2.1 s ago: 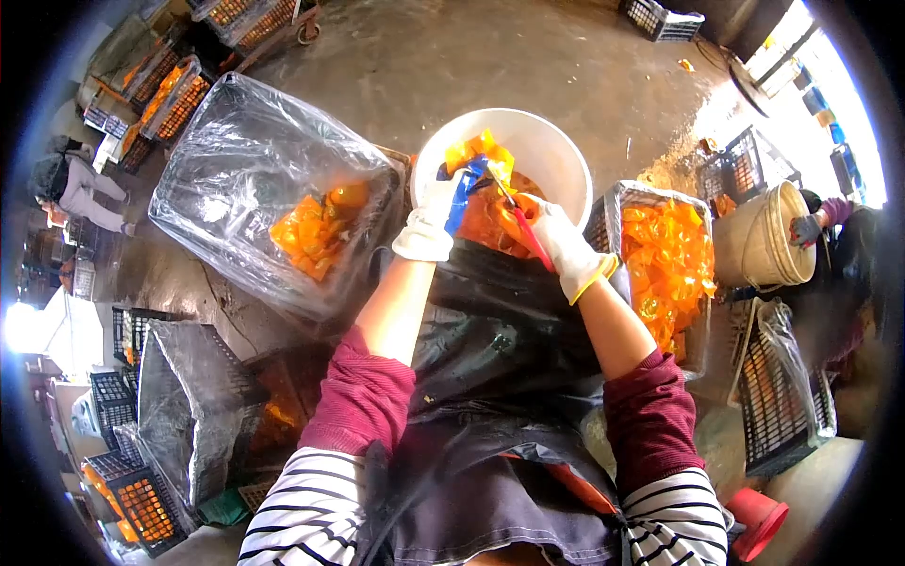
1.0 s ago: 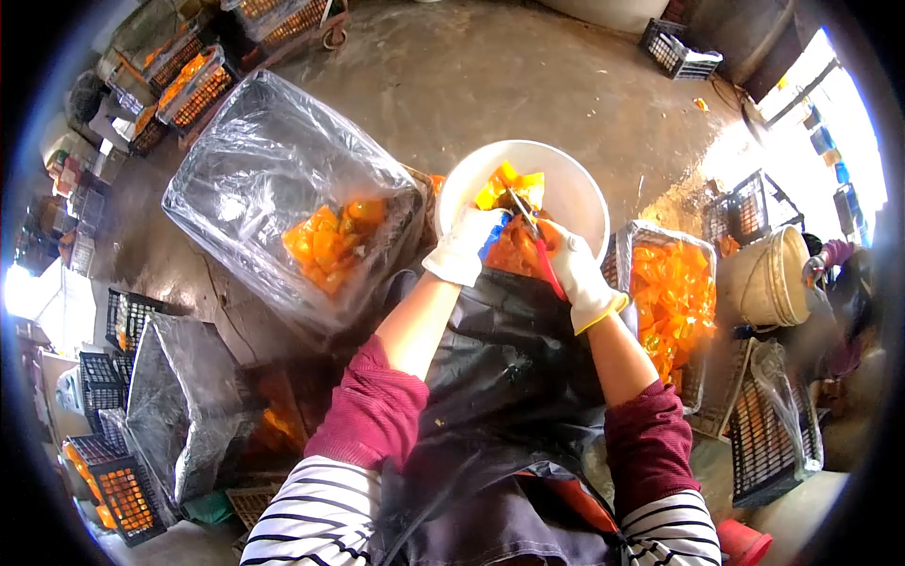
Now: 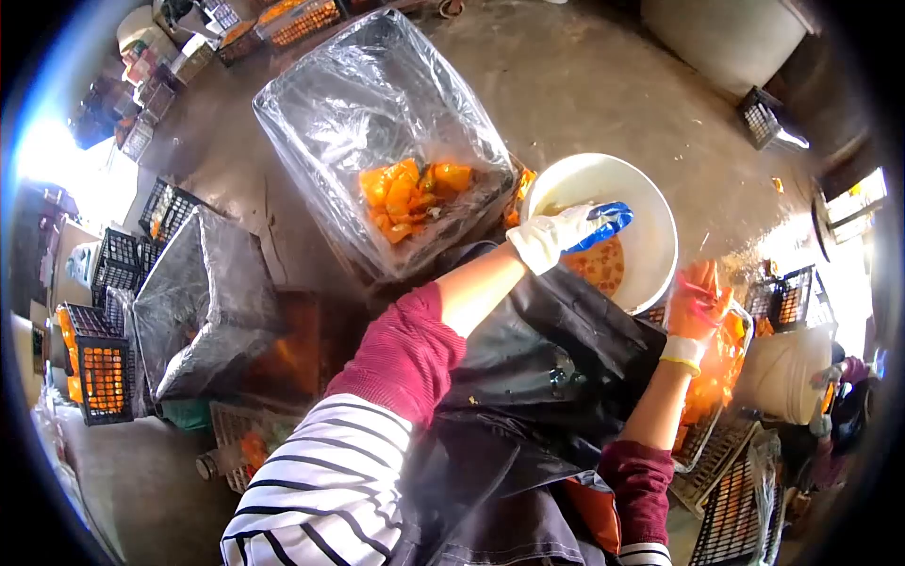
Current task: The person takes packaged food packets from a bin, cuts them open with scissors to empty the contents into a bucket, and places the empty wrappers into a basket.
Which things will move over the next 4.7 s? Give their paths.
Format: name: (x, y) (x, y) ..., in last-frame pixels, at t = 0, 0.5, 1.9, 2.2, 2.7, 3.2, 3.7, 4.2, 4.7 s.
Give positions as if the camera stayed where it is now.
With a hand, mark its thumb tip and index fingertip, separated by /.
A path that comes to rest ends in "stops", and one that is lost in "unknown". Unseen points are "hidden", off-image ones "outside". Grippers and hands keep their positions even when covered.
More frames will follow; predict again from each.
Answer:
red-handled scissors: (700, 297) (698, 276) (668, 258) (658, 243) (646, 242) (621, 257) (633, 245) (623, 247) (618, 248)
orange food packet: hidden hidden (442, 180) (574, 185) (628, 224) (576, 202) (614, 178) (605, 186) (604, 202)
left hand: (609, 221)/(619, 217) (526, 184)/(538, 167) (432, 177)/(434, 172) (568, 165)/(571, 165) (629, 209)/(633, 204) (573, 159)/(580, 171) (597, 178)/(615, 174) (591, 182)/(600, 170) (579, 194)/(578, 189)
right hand: (726, 292)/(711, 261) (724, 269)/(705, 241) (691, 233)/(672, 222) (649, 224)/(626, 226) (641, 232)/(627, 221) (603, 257)/(598, 249) (619, 246)/(618, 235) (609, 245)/(610, 233) (603, 242)/(606, 233)

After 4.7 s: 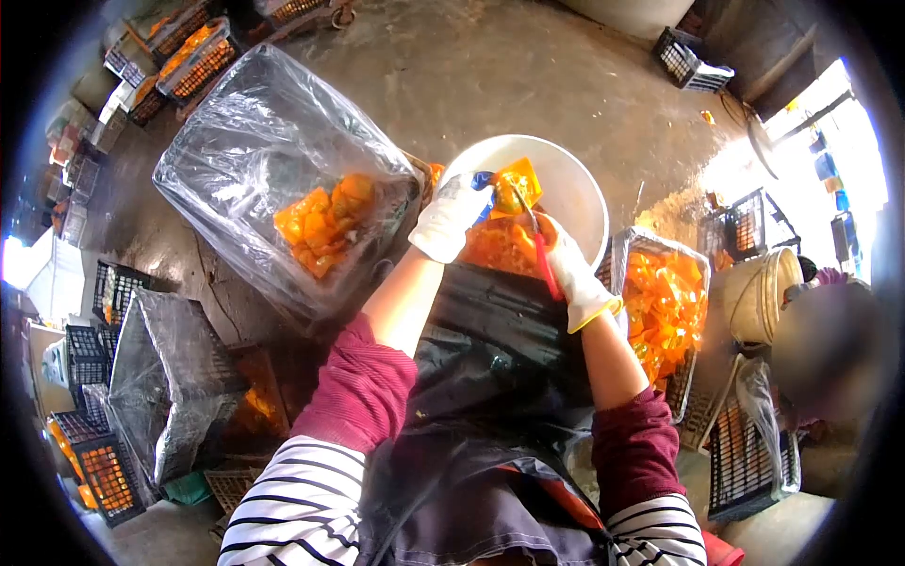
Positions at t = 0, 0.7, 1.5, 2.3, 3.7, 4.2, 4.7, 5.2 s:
red-handled scissors: (536, 233) (538, 230) (535, 236) (541, 228) (608, 245) (587, 209) (572, 203) (579, 223)
orange food packet: (515, 187) (520, 187) (521, 191) (524, 177) (658, 196) hidden hidden hidden
orange food packet: hidden hidden hidden hidden hidden hidden (368, 199) (368, 178)
left hand: (485, 185)/(484, 179) (491, 189)/(494, 184) (510, 194)/(502, 184) (512, 181)/(514, 174) (418, 177)/(423, 161) (362, 211)/(367, 182) (368, 193)/(367, 188) (334, 174)/(344, 166)
right hand: (516, 232)/(520, 220) (523, 233)/(526, 223) (516, 235)/(517, 236) (518, 227)/(520, 224) (623, 220)/(603, 212) (612, 179)/(577, 170) (586, 167)/(558, 173) (583, 196)/(556, 201)

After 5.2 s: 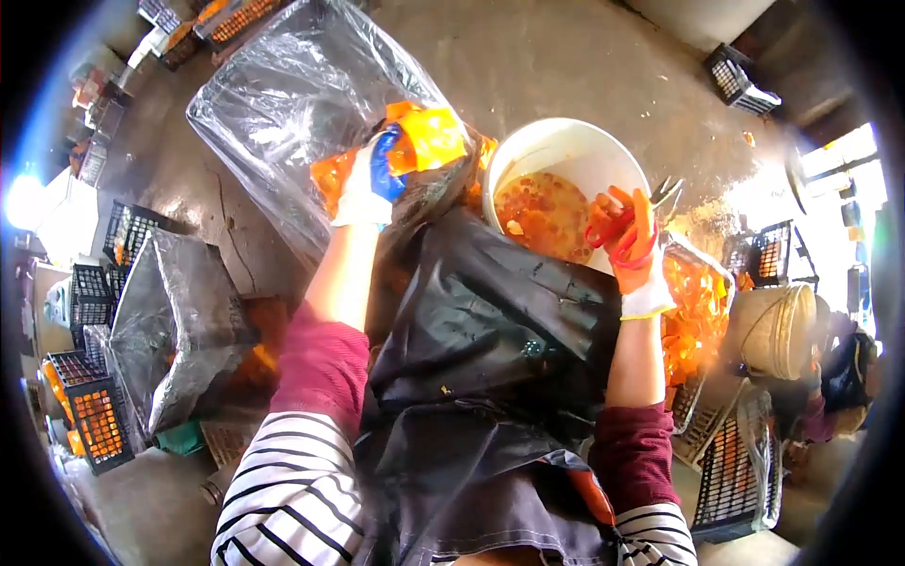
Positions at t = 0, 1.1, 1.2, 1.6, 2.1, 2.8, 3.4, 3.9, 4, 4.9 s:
red-handled scissors: (636, 219) (648, 213) (653, 212) (657, 207) (593, 220) (589, 221) (586, 225) (590, 224) (595, 219) (604, 216)
orange food packet: (424, 137) (594, 196) (607, 200) (619, 196) (543, 147) (563, 157) (572, 178) (571, 175) (576, 170) (587, 160)
left hand: (390, 128)/(400, 122) (560, 163)/(566, 143) (559, 170)/(566, 146) (596, 173)/(598, 177) (545, 134)/(542, 134) (559, 142)/(562, 137) (573, 192)/(563, 161) (568, 185)/(562, 154) (570, 167)/(569, 147) (560, 147)/(561, 132)
right hand: (645, 194)/(617, 193) (626, 212)/(623, 194) (638, 207)/(631, 192) (642, 191)/(633, 185) (587, 207)/(580, 197) (577, 220)/(575, 215) (576, 219)/(575, 212) (581, 223)/(581, 212) (578, 212)/(576, 205) (594, 214)/(593, 203)

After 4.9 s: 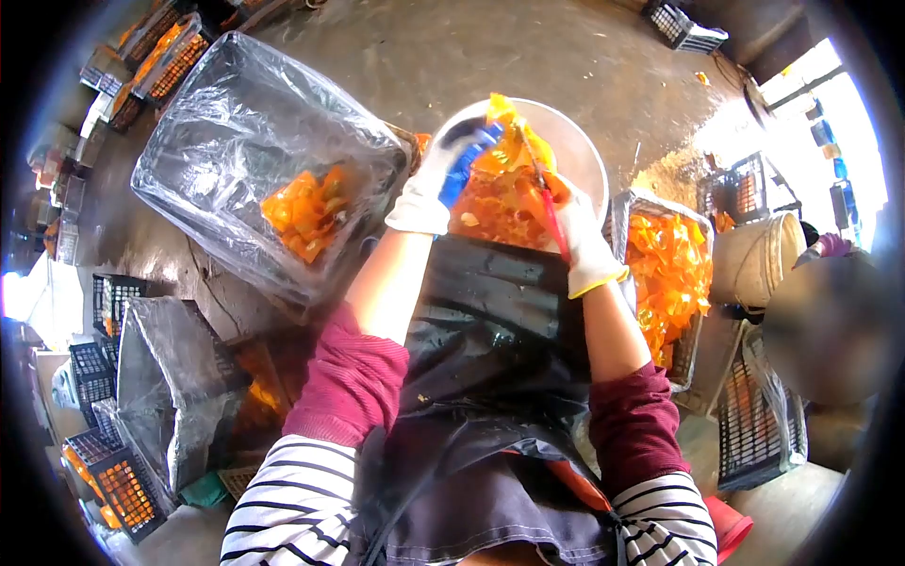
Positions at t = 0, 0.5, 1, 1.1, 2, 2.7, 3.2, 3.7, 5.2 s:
red-handled scissors: (544, 191) (563, 187) (553, 174) (551, 181) (531, 204) (537, 195) (535, 195) (531, 200) (647, 220)
orange food packet: (515, 137) (517, 138) (519, 129) (497, 126) (480, 154) (499, 138) (513, 152) (504, 157) (699, 186)
left hand: (482, 131)/(482, 115) (496, 122)/(512, 118) (502, 151)/(502, 133) (483, 126)/(490, 120) (472, 122)/(486, 125) (488, 150)/(488, 125) (485, 162)/(476, 143) (479, 146)/(481, 131) (484, 145)/(494, 138)
right hand: (532, 191)/(531, 179) (550, 215)/(533, 187) (547, 196)/(528, 181) (546, 201)/(526, 187) (517, 208)/(514, 205) (519, 194)/(516, 182) (522, 192)/(525, 182) (524, 198)/(528, 191) (669, 199)/(655, 180)

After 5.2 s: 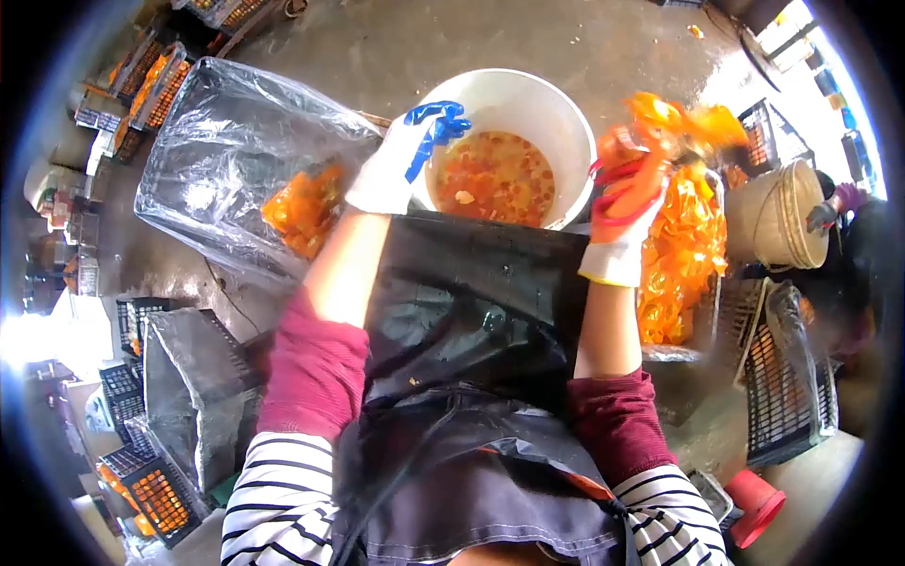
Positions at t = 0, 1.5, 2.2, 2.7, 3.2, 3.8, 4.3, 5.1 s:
red-handled scissors: (629, 170) (608, 150) (609, 141) (607, 129) (612, 136) (611, 138) (572, 166) (501, 136)
left hand: (446, 118)/(459, 110) (483, 164)/(478, 167) (487, 178)/(478, 177) (484, 187)/(481, 181) (500, 160)/(495, 170) (506, 106)/(513, 120) (705, 144)/(695, 124) (339, 190)/(339, 186)
right hand: (648, 143)/(633, 125) (632, 129)/(591, 115) (635, 118)/(590, 105) (629, 106)/(591, 101) (635, 114)/(595, 101) (639, 114)/(596, 96) (587, 141)/(550, 140) (499, 102)/(482, 114)

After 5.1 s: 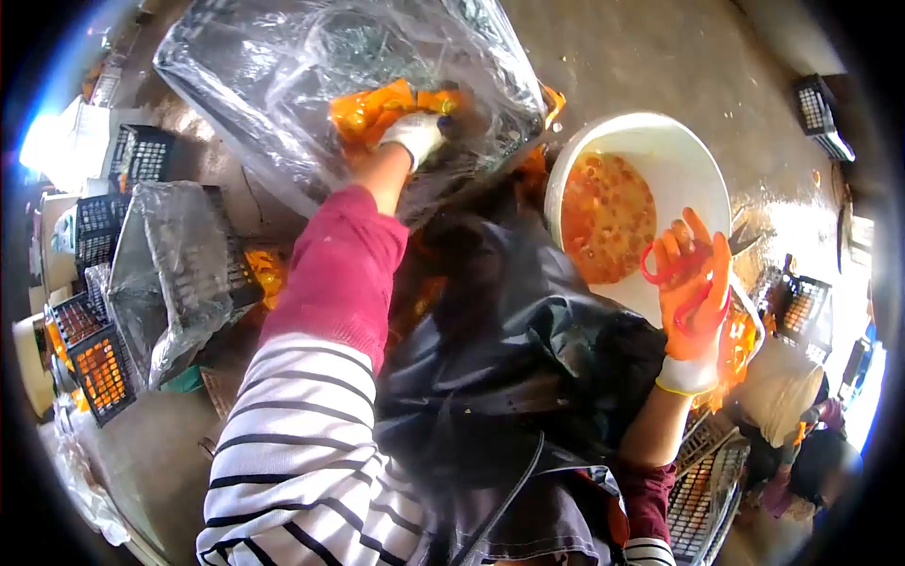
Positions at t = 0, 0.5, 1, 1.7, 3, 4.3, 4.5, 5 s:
red-handled scissors: (696, 266) (690, 276) (705, 321) hidden (685, 270) (693, 277) stops
orange food packet: hidden (408, 127) (654, 144) (689, 189) (702, 227) (704, 224) (705, 213) (723, 237)
left hand: (441, 130)/(440, 122) (402, 100)/(397, 104) (634, 105)/(635, 123) (677, 154)/(685, 159) (694, 224)/(687, 208) (689, 235)/(683, 214) (675, 216)/(669, 191) (702, 233)/(684, 220)
right hand: (725, 244)/(689, 216) (708, 257)/(684, 232) (706, 293)/(699, 256) (668, 282)/(670, 261) (671, 274)/(668, 262) (689, 287)/(693, 273) (694, 285)/(698, 269) (709, 275)/(701, 257)

